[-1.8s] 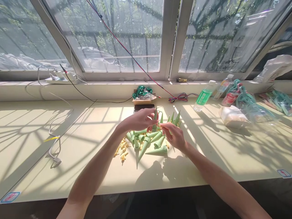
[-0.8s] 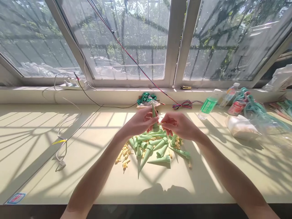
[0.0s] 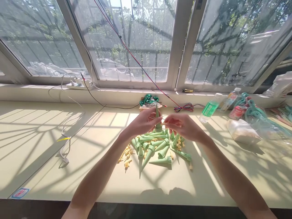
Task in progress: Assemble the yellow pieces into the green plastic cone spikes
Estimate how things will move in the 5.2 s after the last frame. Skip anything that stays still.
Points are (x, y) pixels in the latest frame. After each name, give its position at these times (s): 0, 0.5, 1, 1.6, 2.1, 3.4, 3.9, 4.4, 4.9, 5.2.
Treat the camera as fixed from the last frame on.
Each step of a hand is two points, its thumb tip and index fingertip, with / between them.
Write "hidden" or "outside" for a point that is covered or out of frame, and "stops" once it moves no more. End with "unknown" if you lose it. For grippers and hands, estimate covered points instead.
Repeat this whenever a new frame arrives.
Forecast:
left hand: (165, 118)/(161, 120) (166, 119)/(162, 120) (167, 120)/(162, 121) (166, 121)/(161, 122) (167, 122)/(162, 124) (164, 121)/(159, 120) (165, 122)/(159, 122) (166, 123)/(162, 122) (163, 119)/(159, 116) (163, 116)/(159, 113)
right hand: (164, 125)/(165, 126) (165, 123)/(167, 126) (166, 125)/(168, 129) (165, 130)/(166, 131) (165, 126)/(169, 132) (165, 128)/(159, 127) (166, 129)/(163, 130) (163, 130)/(170, 137) (163, 129)/(161, 125) (165, 130)/(162, 127)

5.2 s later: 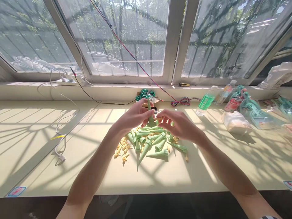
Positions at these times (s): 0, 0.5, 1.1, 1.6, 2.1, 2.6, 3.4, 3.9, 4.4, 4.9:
left hand: (158, 111)/(154, 108) (158, 112)/(155, 109) (158, 112)/(155, 109) (161, 117)/(157, 113) (160, 115)/(157, 112) (163, 116)/(158, 113) (162, 116)/(157, 113) (160, 112)/(155, 110) (159, 110)/(155, 110) (160, 113)/(158, 112)
right hand: (160, 124)/(157, 121) (159, 122)/(159, 123) (159, 117)/(165, 124) (161, 116)/(168, 128) (160, 120)/(158, 118) (163, 121)/(161, 124) (160, 122)/(160, 123) (163, 122)/(158, 120) (163, 120)/(157, 119) (160, 119)/(164, 124)

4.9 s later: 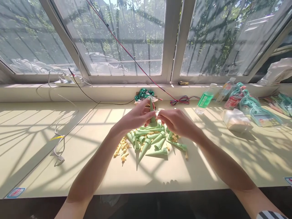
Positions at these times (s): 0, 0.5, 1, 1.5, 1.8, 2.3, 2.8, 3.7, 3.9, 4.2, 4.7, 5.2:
right hand: (159, 117)/(162, 123) (158, 112)/(165, 120) (160, 112)/(168, 121) (159, 112)/(166, 121) (158, 117)/(159, 117) (159, 117)/(164, 124) (158, 117)/(162, 125) (157, 118)/(156, 116) (157, 115)/(157, 118) (159, 112)/(165, 121) (157, 114)/(157, 111) (157, 117)/(155, 115)

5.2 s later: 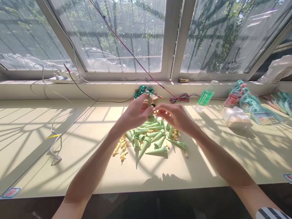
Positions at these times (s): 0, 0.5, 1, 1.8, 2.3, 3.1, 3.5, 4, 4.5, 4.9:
left hand: (154, 108)/(153, 105) (156, 111)/(156, 108) (156, 112)/(155, 110) (158, 112)/(156, 110) (154, 110)/(153, 109) (156, 113)/(155, 110) (154, 112)/(153, 110) (152, 109)/(150, 108) (155, 111)/(153, 110) (156, 112)/(154, 110)
right hand: (157, 115)/(154, 112) (157, 114)/(162, 122) (155, 112)/(160, 123) (155, 111)/(161, 124) (154, 118)/(155, 115) (156, 118)/(161, 125) (154, 117)/(158, 123) (155, 118)/(154, 119) (154, 113)/(161, 123) (154, 112)/(159, 123)

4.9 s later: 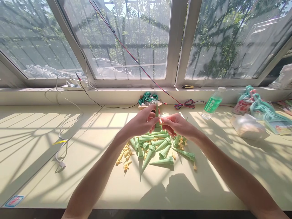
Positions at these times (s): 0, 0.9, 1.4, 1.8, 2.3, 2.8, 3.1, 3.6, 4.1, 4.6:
green plastic cone spike: (157, 118) (156, 118) (157, 119) (158, 119) (159, 120) (159, 120) (157, 119) (151, 118) (150, 116) (152, 115)
small yellow plastic piece: (161, 120) (160, 123) (160, 124) (160, 124) (158, 127) (158, 128) (157, 128) hidden hidden hidden
left hand: (162, 119)/(160, 117) (160, 116)/(157, 118) (159, 118)/(157, 119) (159, 118)/(158, 119) (162, 116)/(161, 120) (161, 118)/(162, 121) (163, 120)/(161, 120) (157, 116)/(154, 117) (157, 112)/(154, 113) (158, 111)/(154, 113)
right hand: (160, 119)/(165, 131) (159, 125)/(169, 132) (161, 125)/(171, 131) (161, 125)/(170, 132) (159, 129)/(168, 133) (156, 129)/(167, 134) (153, 131)/(167, 134) (159, 131)/(167, 135) (154, 147)/(153, 150) (152, 150)/(156, 156)

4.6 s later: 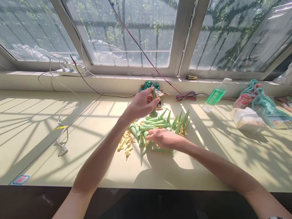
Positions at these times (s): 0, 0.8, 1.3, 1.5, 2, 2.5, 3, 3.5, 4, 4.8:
small yellow plastic piece: hidden hidden hidden hidden hidden hidden hidden hidden (149, 124) (164, 104)
right hand: (152, 138)/(156, 144) (147, 143)/(153, 144) (149, 141)/(152, 143) (152, 139)/(153, 143) (154, 138)/(153, 142) (153, 137)/(153, 141) (153, 138)/(156, 144) (152, 138)/(154, 143) (153, 128)/(150, 129) (165, 104)/(163, 107)

